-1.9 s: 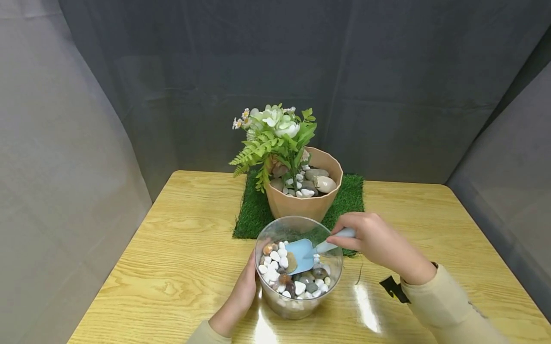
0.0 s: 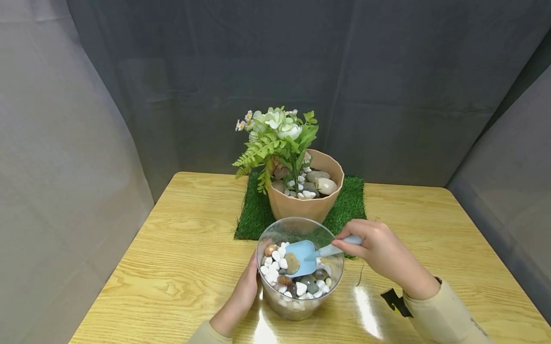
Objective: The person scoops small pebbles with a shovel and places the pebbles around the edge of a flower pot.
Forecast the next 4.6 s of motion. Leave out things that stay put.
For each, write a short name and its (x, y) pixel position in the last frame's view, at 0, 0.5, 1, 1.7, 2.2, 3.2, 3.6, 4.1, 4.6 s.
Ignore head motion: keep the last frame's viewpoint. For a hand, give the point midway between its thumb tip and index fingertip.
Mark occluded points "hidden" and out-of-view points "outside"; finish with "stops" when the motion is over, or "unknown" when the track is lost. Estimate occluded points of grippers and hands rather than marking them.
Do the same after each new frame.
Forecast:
light blue plastic shovel: (315, 254) (315, 254) (315, 253) (312, 254) (312, 254) (312, 255) (314, 255) (324, 242) (347, 185)
flat tan pebble: (292, 263) (292, 262) (289, 259) (288, 257) (289, 256) (285, 257) (287, 256) (296, 240) (319, 179)
right hand: (342, 243) (343, 243) (346, 242) (339, 244) (343, 243) (346, 242) (349, 243) (363, 231) (386, 182)

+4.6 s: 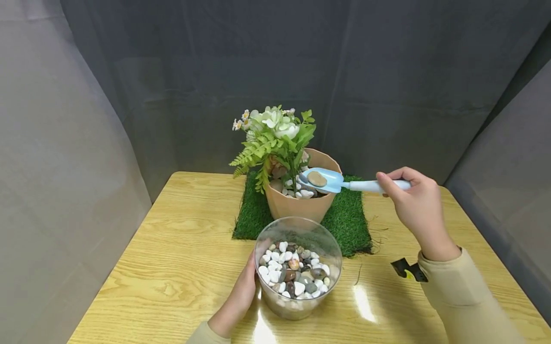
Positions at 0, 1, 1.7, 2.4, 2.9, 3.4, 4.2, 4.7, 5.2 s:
light blue plastic shovel: (344, 184) (341, 169) (347, 164) (347, 219) (336, 254) (326, 256) (320, 250) (314, 254) (315, 253)
flat tan pebble: (317, 179) (319, 167) hidden hidden hidden hidden hidden hidden hidden
right hand: (384, 180) (367, 161) (375, 155) (391, 208) (366, 251) (350, 248) (348, 236) (343, 234) (342, 232)

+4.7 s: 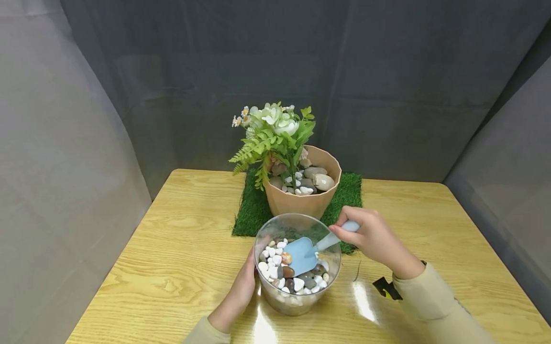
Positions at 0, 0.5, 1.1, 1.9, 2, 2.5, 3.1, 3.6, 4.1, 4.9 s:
light blue plastic shovel: (313, 250) (314, 249) (313, 251) (314, 251) (314, 251) (315, 253) (314, 253) (308, 254) (307, 256) (305, 259)
right hand: (343, 230) (342, 228) (343, 231) (345, 231) (346, 230) (350, 237) (348, 235) (343, 238) (340, 242) (335, 252)

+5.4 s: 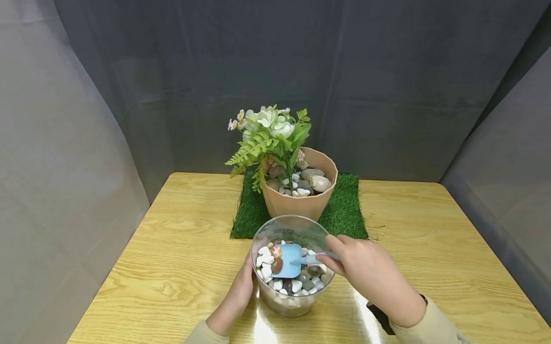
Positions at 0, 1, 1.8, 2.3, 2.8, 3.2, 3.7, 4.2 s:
scoopful of white and brown pebbles: (272, 259) (273, 259) (273, 264) (273, 264) (274, 259) (277, 252) (279, 250) (280, 249)
right hand: (332, 254) (332, 251) (332, 255) (332, 256) (338, 253) (344, 251) stops

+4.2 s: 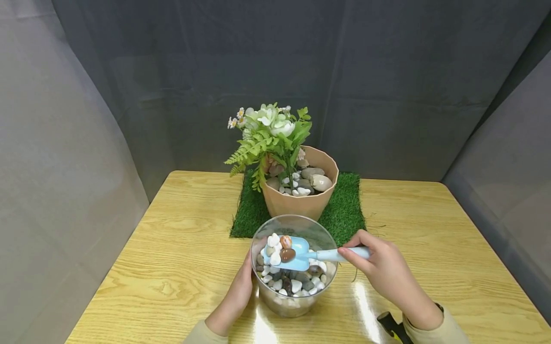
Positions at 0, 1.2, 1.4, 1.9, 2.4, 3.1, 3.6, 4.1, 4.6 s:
light blue plastic shovel: (311, 254) (314, 256) (320, 250) (336, 206) (340, 174) (336, 172) (334, 170) (336, 167) (343, 163)
scoopful of white and brown pebbles: (280, 249) (282, 247) (288, 242) (304, 195) (312, 165) (314, 166) (314, 166) (306, 169) (306, 170)
right hand: (349, 250) (353, 252) (359, 247) (378, 208) (374, 176) (360, 171) (355, 167) (356, 163) (364, 163)

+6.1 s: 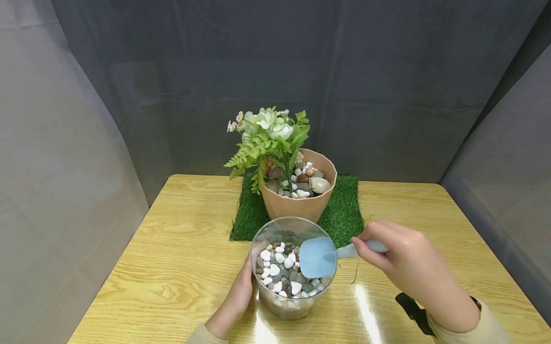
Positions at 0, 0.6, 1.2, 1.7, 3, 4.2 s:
light blue plastic shovel: (334, 255) (325, 261) (321, 261) (318, 264) (315, 270) (307, 270)
dark reddish-brown pebble: (287, 288) (287, 288) (286, 290) (282, 288) (279, 285) (276, 283)
right hand: (365, 244) (351, 245) (347, 239) (344, 241) (347, 254) (340, 256)

